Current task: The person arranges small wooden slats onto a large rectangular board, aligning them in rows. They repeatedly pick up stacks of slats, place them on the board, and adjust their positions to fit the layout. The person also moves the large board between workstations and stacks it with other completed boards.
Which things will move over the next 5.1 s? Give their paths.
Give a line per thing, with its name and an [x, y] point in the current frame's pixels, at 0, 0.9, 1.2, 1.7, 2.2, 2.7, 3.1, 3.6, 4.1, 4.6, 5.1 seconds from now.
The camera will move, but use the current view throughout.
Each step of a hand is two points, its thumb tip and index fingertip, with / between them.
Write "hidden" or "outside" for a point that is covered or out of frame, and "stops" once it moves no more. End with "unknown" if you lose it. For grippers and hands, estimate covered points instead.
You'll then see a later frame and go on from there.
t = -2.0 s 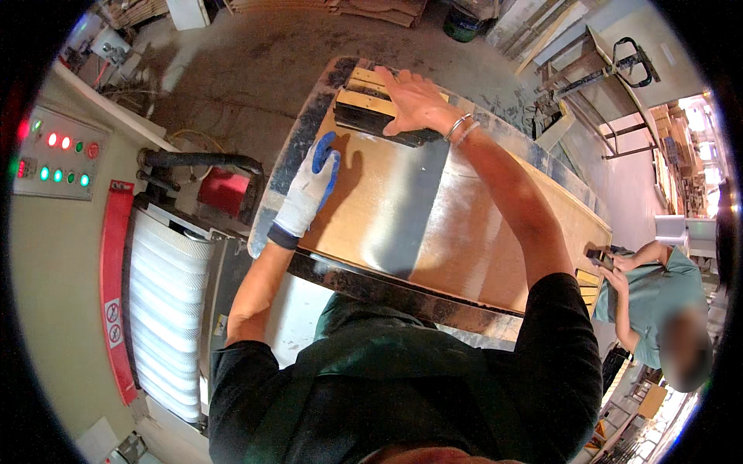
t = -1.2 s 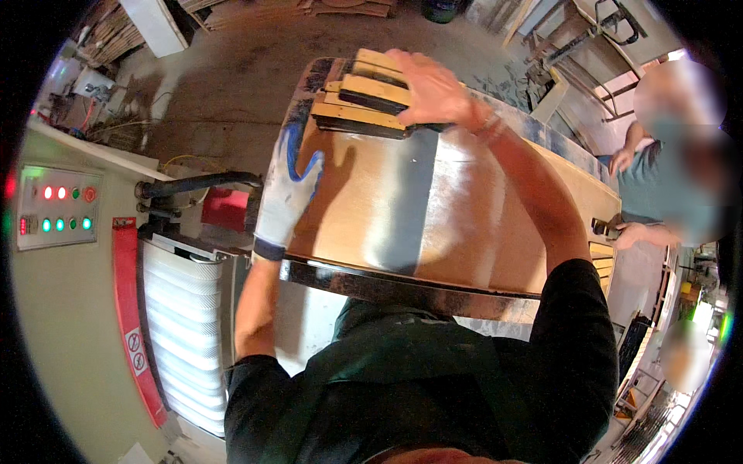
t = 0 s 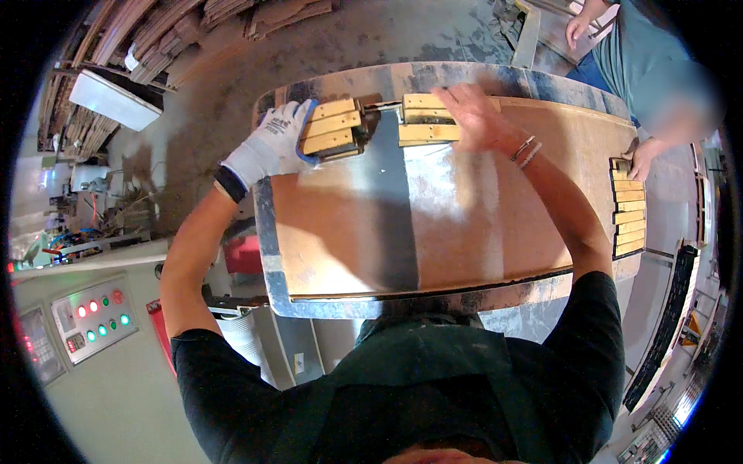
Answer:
stack of wooden slats: [327, 128] [335, 191] [333, 190] [343, 235] [338, 211] [337, 227] [341, 248] [345, 266] [338, 258] [337, 253] [332, 254]
stack of wooden slats: [439, 119] [449, 165] [449, 162] [451, 218] [452, 216] [450, 236] [457, 236] stops
small bunch of wooden slats: hidden [321, 131] [321, 131] [321, 131] [321, 131] [321, 131] [321, 131] [321, 131] [321, 131] [317, 130] [537, 183]
left hand: [314, 163]/[309, 100] [331, 215]/[318, 165] [330, 214]/[319, 164] [342, 265]/[329, 213] [338, 241]/[327, 190] [343, 252]/[333, 211] [353, 266]/[342, 220] [347, 298]/[350, 251] [351, 285]/[350, 236] [352, 283]/[351, 234] [447, 292]/[460, 252]
right hand: [450, 134]/[434, 89] [462, 184]/[446, 141] [463, 180]/[448, 140] [462, 237]/[453, 188] [462, 236]/[448, 197] [447, 261]/[444, 226] [357, 190]/[350, 183] [369, 187]/[359, 181] [333, 158]/[314, 103] [333, 145]/[329, 112] [536, 204]/[553, 160]

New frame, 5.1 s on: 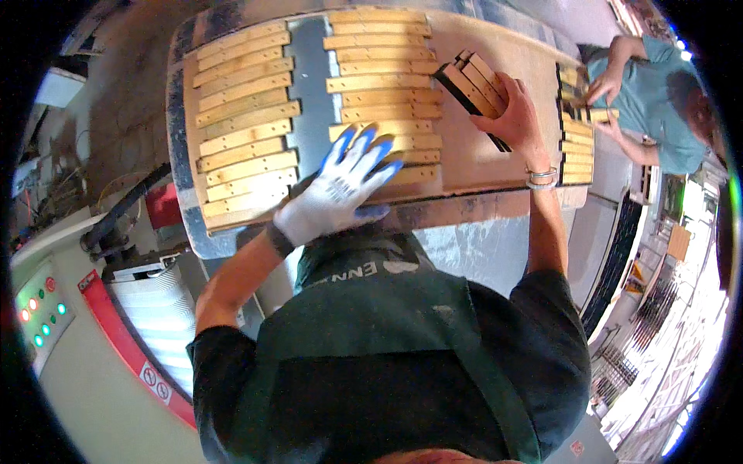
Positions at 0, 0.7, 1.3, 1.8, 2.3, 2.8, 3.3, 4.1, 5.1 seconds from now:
stack of wooden slats: [392, 145] [392, 145] [392, 145] [390, 147] [355, 147] [358, 148] [358, 148] [358, 148] hidden
small bunch of wooden slats: [478, 95] [467, 96] [488, 77] [446, 48] [414, 48] [438, 43] [451, 44] [456, 48] [488, 72]
left hand: [380, 206]/[393, 160] [387, 188]/[408, 143] [388, 189]/[405, 144] [392, 188]/[409, 141] [356, 193]/[371, 145] [357, 193]/[372, 144] [362, 192]/[372, 142] [364, 189]/[370, 142] [370, 170]/[370, 126]
right hand: [478, 116]/[497, 75] [478, 118]/[476, 72] [487, 99]/[486, 61] [424, 58]/[462, 44] [391, 64]/[427, 41] [443, 59]/[424, 23] [428, 69]/[435, 23] [444, 53]/[437, 36] [496, 164]/[508, 148]

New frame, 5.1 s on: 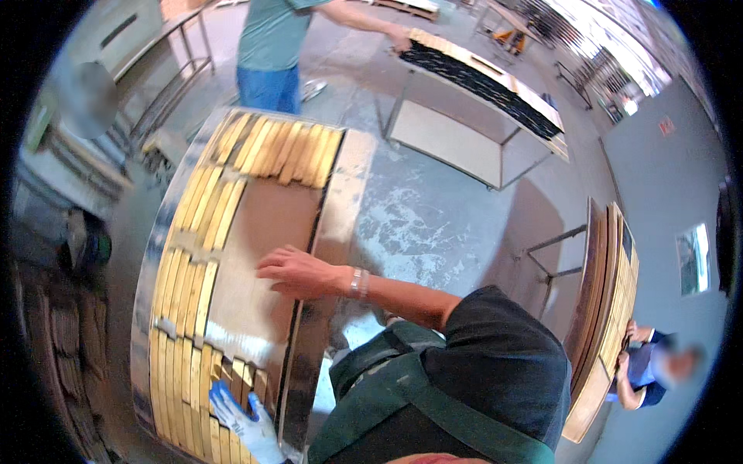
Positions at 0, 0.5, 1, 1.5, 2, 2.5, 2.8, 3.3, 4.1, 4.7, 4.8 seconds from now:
stack of black-edged wooden slats: hidden [549, 122] [549, 122] [550, 123] [544, 125] [549, 127] [569, 141] [540, 135] [296, 291] [244, 300] [248, 298]
left hand: [253, 393]/[221, 381] [463, 234]/[452, 213] [523, 186]/[530, 180] [540, 148]/[539, 150] [538, 145]/[540, 145] [537, 149]/[539, 150] [560, 154]/[557, 160] [542, 154]/[539, 160] [326, 282]/[338, 273] [287, 294]/[302, 283] [297, 298]/[297, 292]
right hand: [276, 286]/[260, 273] [520, 191]/[515, 189] [575, 154]/[563, 155] [554, 120]/[542, 125] [544, 120]/[535, 124] [554, 120]/[545, 123] [573, 137]/[564, 138] [547, 133]/[531, 137] [276, 283]/[291, 298] [250, 293]/[228, 291] [251, 286]/[228, 283]

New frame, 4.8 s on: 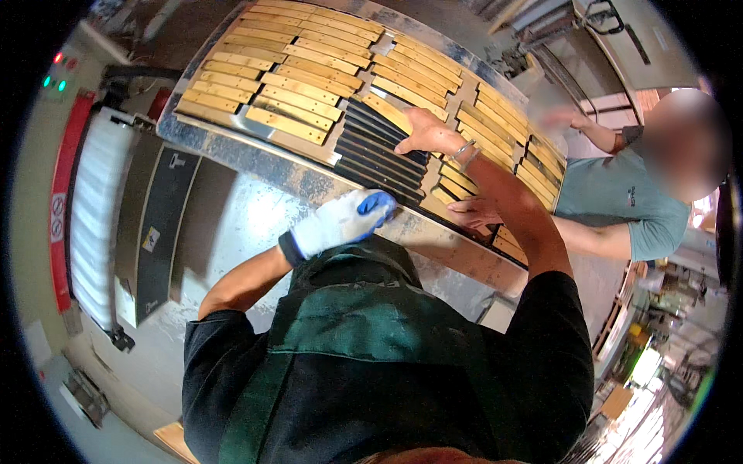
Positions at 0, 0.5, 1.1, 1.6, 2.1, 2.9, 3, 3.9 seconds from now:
stack of black-edged wooden slats: [385, 142] [416, 109] [398, 113] [402, 100] [472, 181] [491, 224] [484, 224] [215, 80]
left hand: [389, 208]/[392, 206] [380, 198]/[399, 158] [378, 192]/[398, 148] [382, 191]/[404, 144] [382, 178]/[403, 131] [353, 105]/[364, 69] [330, 89]/[334, 54] [261, 19]/[267, 0]
right hand: [399, 148]/[404, 122] [420, 132]/[429, 107] [417, 128]/[420, 108] [418, 121]/[428, 100] [468, 201]/[482, 186] [466, 246]/[464, 245] [460, 245]/[457, 245] [198, 119]/[204, 124]

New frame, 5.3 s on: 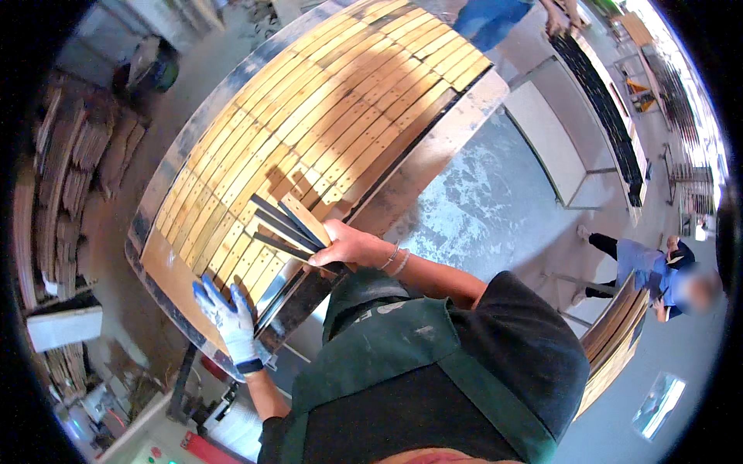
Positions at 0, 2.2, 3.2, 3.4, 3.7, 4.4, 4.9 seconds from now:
stack of black-edged wooden slats: [296, 232] [563, 257] [564, 334] [566, 315] [602, 271] [659, 174] [628, 136]
left hand: [237, 287]/[209, 273] [537, 130]/[532, 122] [559, 332]/[548, 330] [569, 323]/[559, 327] [606, 278]/[597, 285] [603, 178]/[613, 167] [576, 161]/[566, 159]
right hand: [312, 264]/[306, 256] [553, 250]/[548, 246] [567, 336]/[559, 326] [553, 314]/[549, 314] [588, 273]/[587, 274] [653, 176]/[650, 178] [624, 145]/[626, 142]

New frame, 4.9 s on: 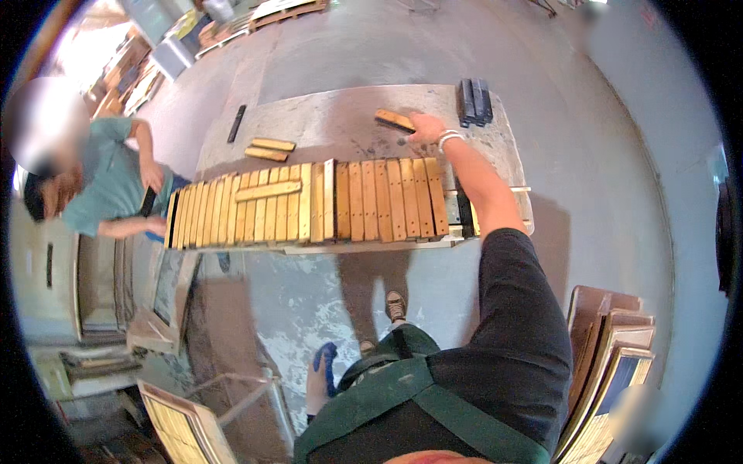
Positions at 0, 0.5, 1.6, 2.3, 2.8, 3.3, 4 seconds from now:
stack of black-edged wooden slats: [398, 122] [400, 143] hidden hidden hidden hidden hidden
large board covered with slats, with a black corner patch: [604, 418] [604, 418] [604, 418] [566, 444] [544, 442] [530, 446] [543, 461]
left hand: [327, 356]/[327, 348] [331, 336]/[324, 332] [584, 361]/[593, 341] [649, 336]/[648, 323] [645, 304]/[649, 309] [634, 338]/[634, 333] [630, 340]/[624, 337]
right hand: [410, 138]/[412, 124] [412, 136]/[414, 122] outside outside outside outside outside

